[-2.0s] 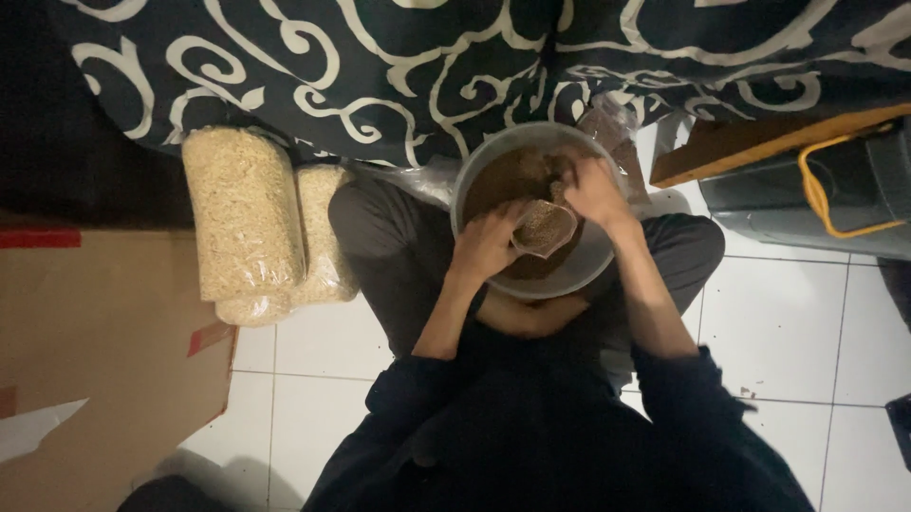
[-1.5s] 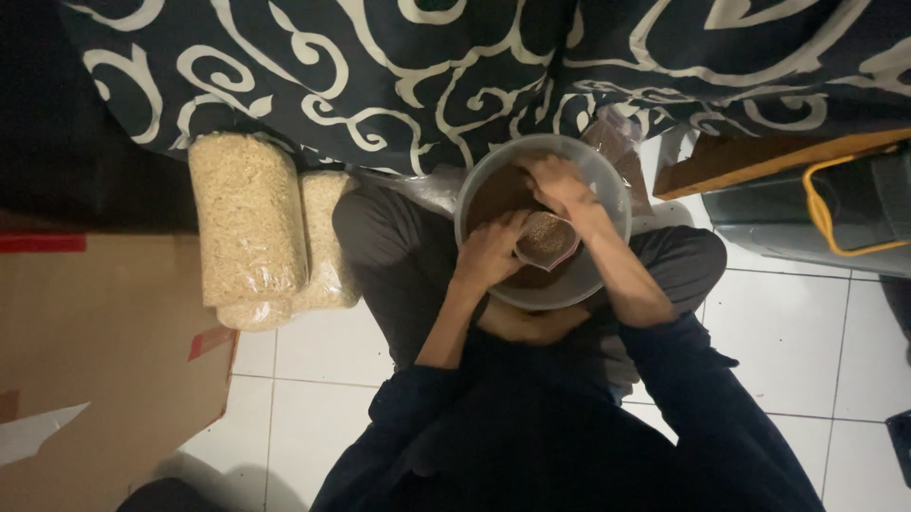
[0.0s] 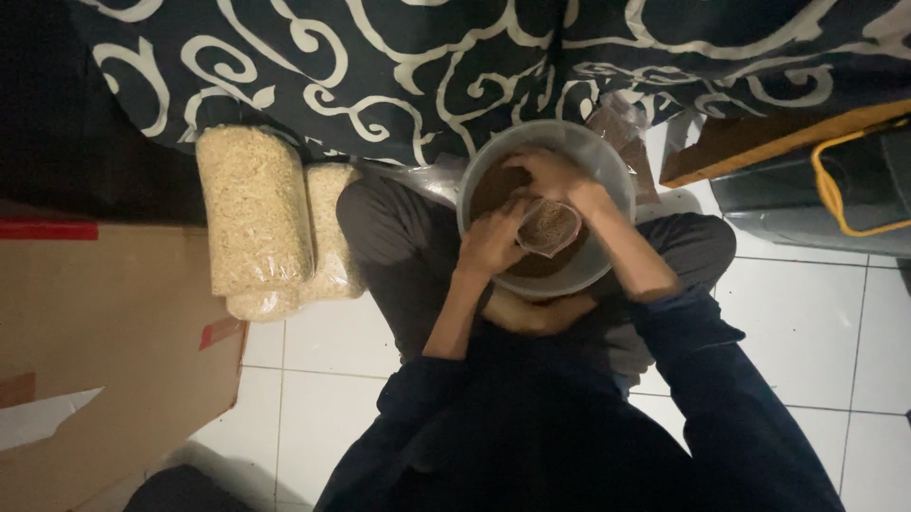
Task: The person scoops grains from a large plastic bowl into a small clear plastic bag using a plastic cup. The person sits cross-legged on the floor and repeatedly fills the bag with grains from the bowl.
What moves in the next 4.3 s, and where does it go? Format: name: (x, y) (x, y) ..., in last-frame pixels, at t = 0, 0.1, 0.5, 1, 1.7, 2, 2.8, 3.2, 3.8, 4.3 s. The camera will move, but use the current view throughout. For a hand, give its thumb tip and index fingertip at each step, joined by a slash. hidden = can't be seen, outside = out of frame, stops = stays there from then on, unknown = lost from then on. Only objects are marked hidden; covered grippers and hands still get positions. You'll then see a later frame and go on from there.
small clear plastic bag: (547, 228) (544, 227) (544, 232) (544, 230) (545, 230) (543, 230) (540, 223) (529, 228) (521, 228) (528, 219)
plastic scoop cup: hidden hidden (547, 175) (570, 185) stops
left hand: (529, 245)/(529, 202) (527, 245)/(529, 200) (527, 246)/(530, 202) (524, 245)/(528, 207) (522, 244)/(530, 206) (520, 244)/(529, 202) (550, 222)/(540, 180) (518, 203)/(523, 200) (520, 203)/(518, 203) (529, 187)/(523, 189)
right hand: (510, 188)/(505, 168) (515, 189)/(505, 169) (537, 176)/(530, 171) (597, 224)/(596, 212) (569, 236)/(563, 184) (579, 252)/(563, 200) (585, 262)/(575, 227) (614, 230)/(599, 184) (563, 235)/(559, 190) (571, 263)/(568, 235)

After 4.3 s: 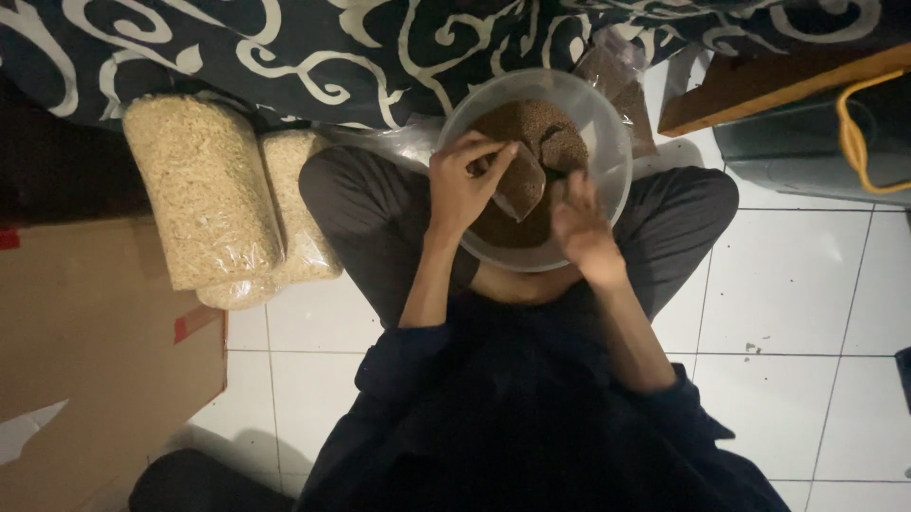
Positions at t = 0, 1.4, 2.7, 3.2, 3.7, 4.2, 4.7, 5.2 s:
right hand: (565, 220)/(561, 189) (554, 227)/(558, 215) (558, 217)/(577, 155) (562, 189)/(560, 195) (552, 200)/(564, 127) (560, 224)/(558, 223) (566, 196)/(575, 124) (566, 211)/(565, 134)

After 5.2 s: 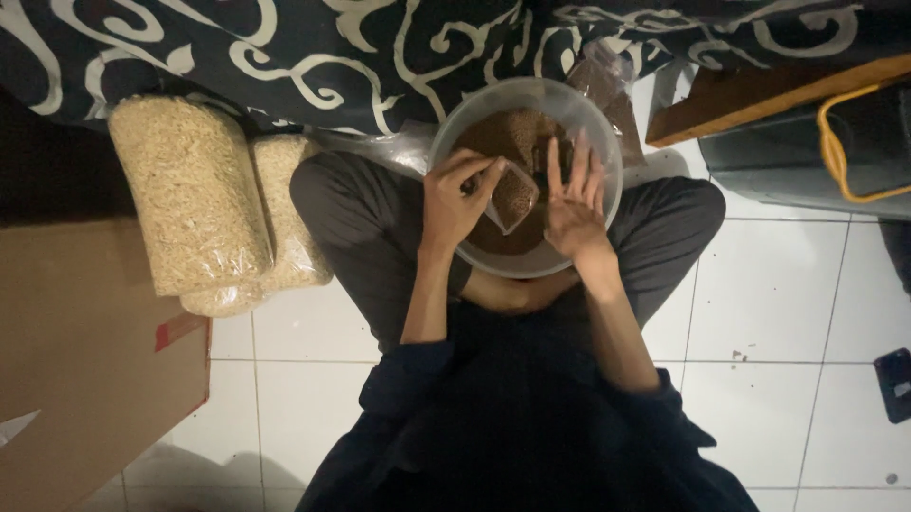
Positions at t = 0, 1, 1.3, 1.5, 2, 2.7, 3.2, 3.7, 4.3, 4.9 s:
right hand: (555, 225)/(555, 150) (540, 221)/(564, 147) (550, 219)/(549, 146) (553, 230)/(554, 207) (562, 201)/(566, 190) (560, 212)/(560, 135) (560, 223)/(566, 149) (551, 240)/(541, 223) (556, 209)/(558, 139) (549, 238)/(569, 193)

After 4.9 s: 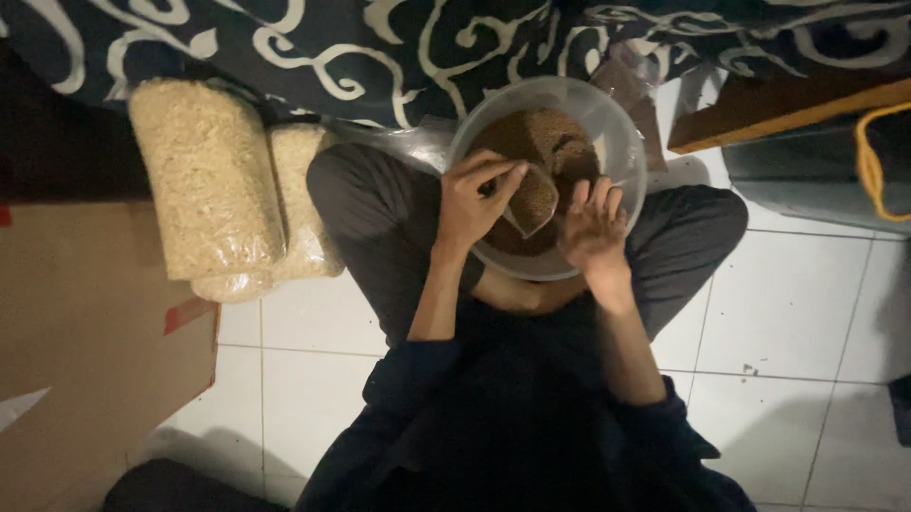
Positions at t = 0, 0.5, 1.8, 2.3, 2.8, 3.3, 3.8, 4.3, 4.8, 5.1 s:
right hand: (560, 245)/(582, 201) (558, 225)/(556, 225) (569, 218)/(557, 148) (557, 263)/(545, 225) (543, 246)/(540, 243) (568, 198)/(593, 128) (560, 218)/(587, 145) (564, 246)/(572, 194) (549, 240)/(546, 239) (577, 212)/(578, 180)

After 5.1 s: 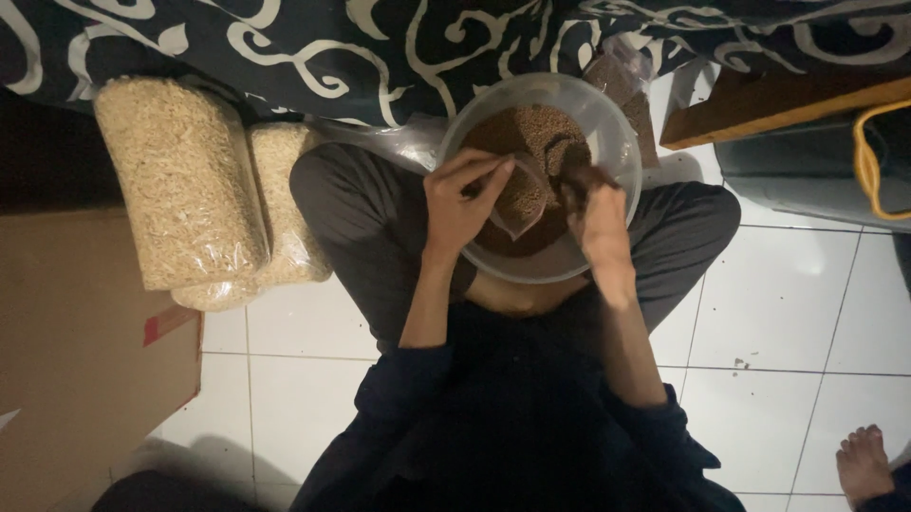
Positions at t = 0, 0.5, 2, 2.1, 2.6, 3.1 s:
right hand: (570, 209)/(571, 177) (560, 203)/(592, 148) (569, 214)/(598, 149) (557, 225)/(593, 153) (557, 235)/(551, 165) (546, 249)/(544, 250)

